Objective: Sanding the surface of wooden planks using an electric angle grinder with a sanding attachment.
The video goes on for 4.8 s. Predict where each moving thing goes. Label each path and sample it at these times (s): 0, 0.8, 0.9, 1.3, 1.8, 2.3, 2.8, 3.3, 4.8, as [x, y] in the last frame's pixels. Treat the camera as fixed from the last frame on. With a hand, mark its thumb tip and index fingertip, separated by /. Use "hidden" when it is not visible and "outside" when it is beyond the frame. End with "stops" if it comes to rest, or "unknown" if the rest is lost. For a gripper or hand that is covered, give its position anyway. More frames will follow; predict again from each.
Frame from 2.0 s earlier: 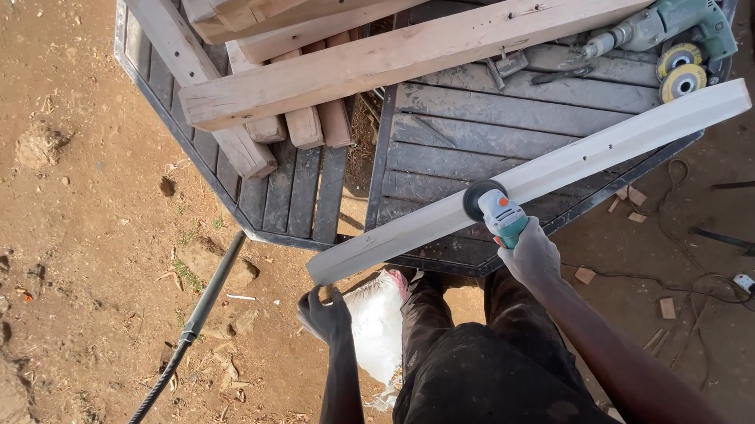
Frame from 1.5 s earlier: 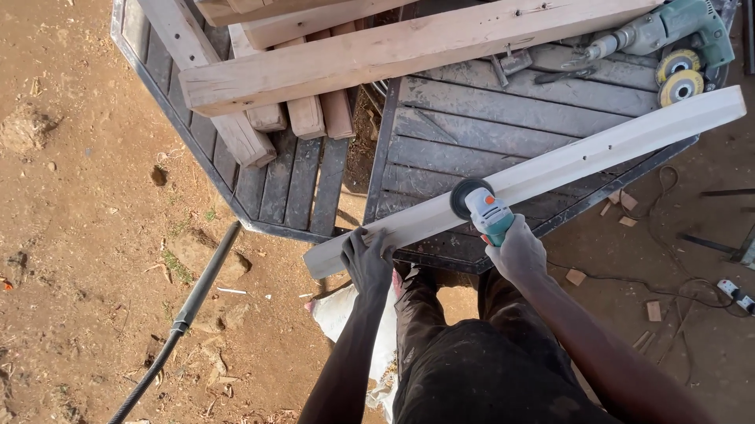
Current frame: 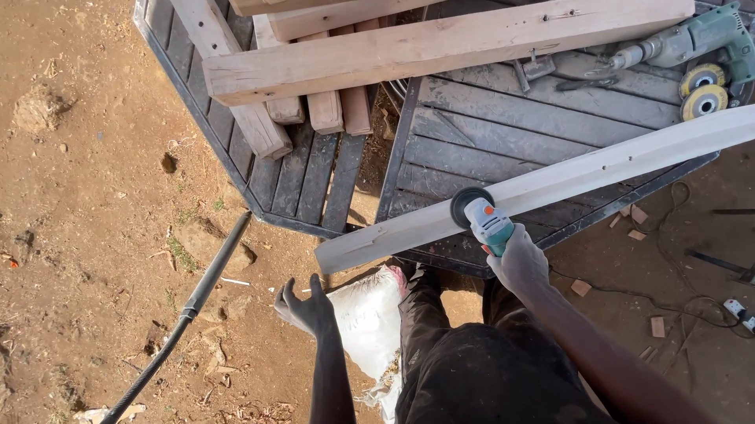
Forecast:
white and teal angle grinder: [490, 227] [486, 225] [486, 227] [471, 241] [447, 251] [491, 250] [494, 250] [501, 247] [491, 251]
pale sanded wooden plank: [549, 186] [549, 183] [548, 186] [548, 186] [523, 191] [536, 187] stops
left hand: [315, 278]/[293, 282] [318, 260]/[314, 262] [300, 282]/[298, 287] [291, 288]/[278, 298] [370, 248]/[352, 239] [373, 233]/[375, 231] [378, 237]/[377, 234] [370, 235]/[369, 231] [344, 234]/[342, 237]
right hand: [495, 257]/[510, 235] [491, 256]/[507, 234] [492, 255]/[507, 234] [481, 271]/[493, 246] [457, 281]/[468, 253] [497, 283]/[511, 257] [497, 284]/[514, 261] [502, 282]/[520, 259] [494, 285]/[510, 261]

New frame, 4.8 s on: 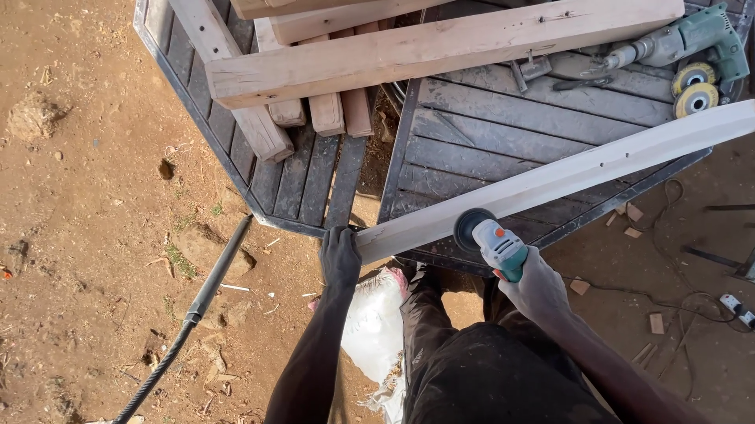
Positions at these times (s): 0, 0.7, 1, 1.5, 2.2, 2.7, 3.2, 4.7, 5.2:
white and teal angle grinder: [500, 249] [487, 253] [447, 257] [395, 255] [367, 265] [415, 247] [482, 227] [686, 166] outside
pale sanded wooden plank: [547, 184] [547, 185] [539, 187] [539, 187] [539, 187] [531, 190] [539, 186] hidden hidden
left hand: [352, 236]/[350, 238] [329, 233]/[328, 234] [269, 290]/[280, 291] [284, 290]/[326, 270] [271, 309]/[308, 272] [306, 263]/[319, 259] [362, 250]/[313, 257] unknown
right hand: [504, 282]/[519, 259] [495, 282]/[506, 257] [461, 286]/[467, 258] [412, 277]/[416, 255] [395, 279]/[386, 261] [436, 277]/[440, 251] [490, 256]/[504, 233] [686, 195]/[707, 181] outside

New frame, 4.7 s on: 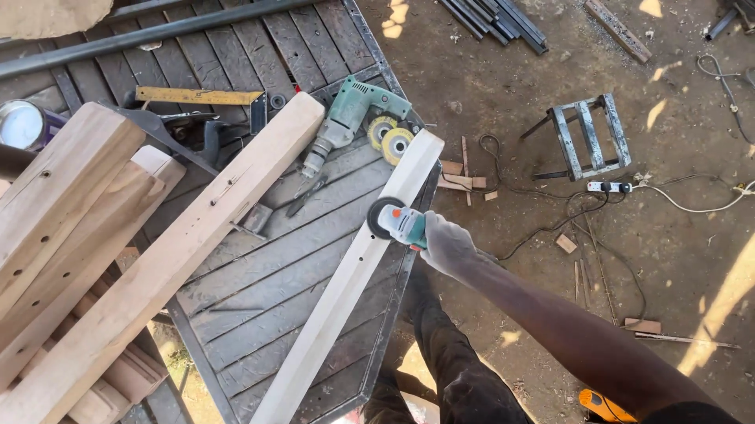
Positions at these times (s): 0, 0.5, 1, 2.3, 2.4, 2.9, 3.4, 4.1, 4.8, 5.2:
white and teal angle grinder: [408, 226] [449, 144] [375, 271] [473, 178] [476, 169] [445, 196] [423, 232] [329, 391] outside outside
pale sanded wooden plank: hidden hidden [344, 285] [358, 300] [356, 296] [358, 298] [350, 311] [328, 340] [313, 364] [301, 381]
right hand: [426, 248]/[431, 227] [456, 177]/[468, 153] [404, 276]/[397, 264] [473, 206]/[496, 184] [474, 204]/[497, 181] [450, 223]/[468, 203] [440, 259]/[441, 236] [358, 412]/[344, 383] outside outside

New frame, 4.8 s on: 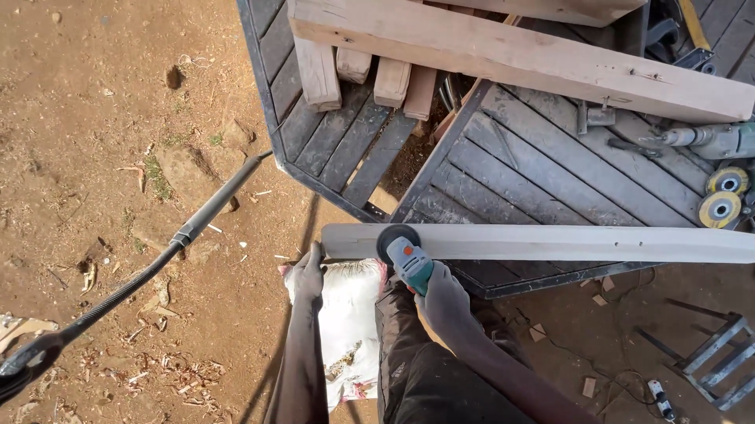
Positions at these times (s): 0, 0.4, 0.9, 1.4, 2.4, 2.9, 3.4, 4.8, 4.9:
white and teal angle grinder: [412, 264] [374, 257] [369, 255] [512, 256] [564, 263] [752, 277] outside [719, 368] [716, 374]
pale sanded wooden plank: [549, 243] [535, 241] [538, 241] [544, 241] [597, 246] [605, 248] [614, 250] [556, 245] [554, 248]
left hand: [314, 241]/[319, 247] [267, 250]/[319, 247] [269, 248]/[308, 244] [329, 244]/[328, 244] [473, 218]/[405, 223] unknown
right hand: [420, 295]/[433, 270] [390, 288]/[398, 260] [389, 282]/[395, 254] [503, 280]/[526, 274] [558, 295]/[584, 281] [725, 295]/[751, 300] [728, 326]/[751, 337] [694, 389]/[703, 390] [690, 391]/[700, 393]

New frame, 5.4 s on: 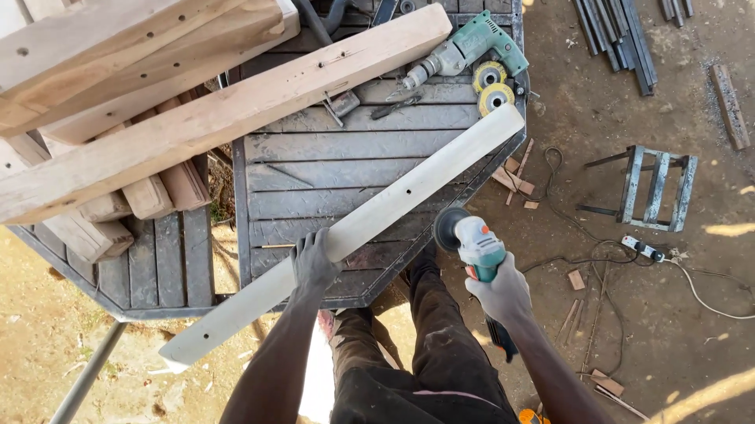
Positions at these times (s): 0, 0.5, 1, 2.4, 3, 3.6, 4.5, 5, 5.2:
white and teal angle grinder: [481, 249] [421, 226] [414, 219] [521, 174] [401, 231] [327, 284] [228, 299] [192, 315] [192, 317]
pale sanded wooden plank: [357, 228] [351, 243] [355, 235] hidden [343, 238] [302, 270] [267, 289] stops
left hand: [344, 261]/[329, 229] [344, 272]/[301, 244] [332, 268]/[259, 290] unknown
right hand: [468, 278]/[493, 262] [429, 256]/[439, 236] [421, 248]/[436, 231] [524, 204]/[539, 189] [412, 262]/[423, 239] [344, 308]/[347, 283] [246, 323]/[247, 296] [216, 335]/[207, 306] [219, 337]/[208, 308]

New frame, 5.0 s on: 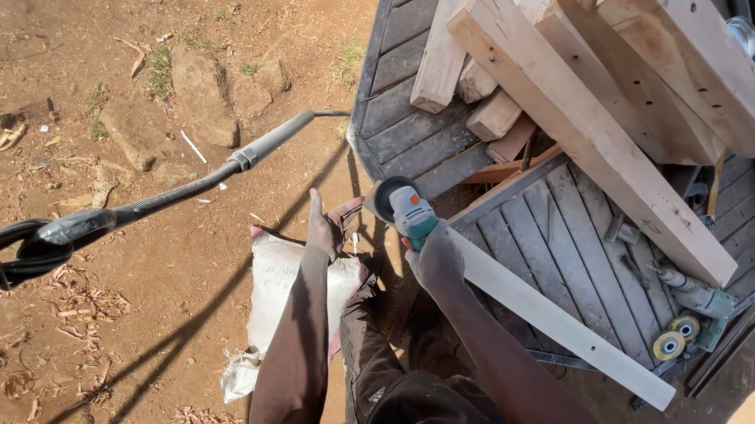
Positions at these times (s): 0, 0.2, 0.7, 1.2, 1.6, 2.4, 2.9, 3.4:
white and teal angle grinder: [414, 217] [409, 217] [452, 252] [416, 221] [466, 275] [418, 226] [450, 260] [541, 329]
pale sanded wooden plank: [521, 297] [519, 297] [519, 299] [528, 304] [538, 304] [555, 307] [577, 310] [597, 316]
left hand: [308, 189]/[361, 196] [305, 188]/[361, 198] [311, 184]/[361, 197] [313, 178]/[363, 195] [392, 214]/[367, 203] [329, 178]/[365, 197] [402, 196]/[375, 179] [460, 249]/[422, 196]
right hand: [409, 251]/[435, 228] [406, 253]/[431, 229] [439, 281]/[465, 269] [412, 254]/[436, 236] [461, 302]/[484, 293] [420, 260]/[442, 242] [447, 294]/[472, 277] [521, 347]/[542, 352]

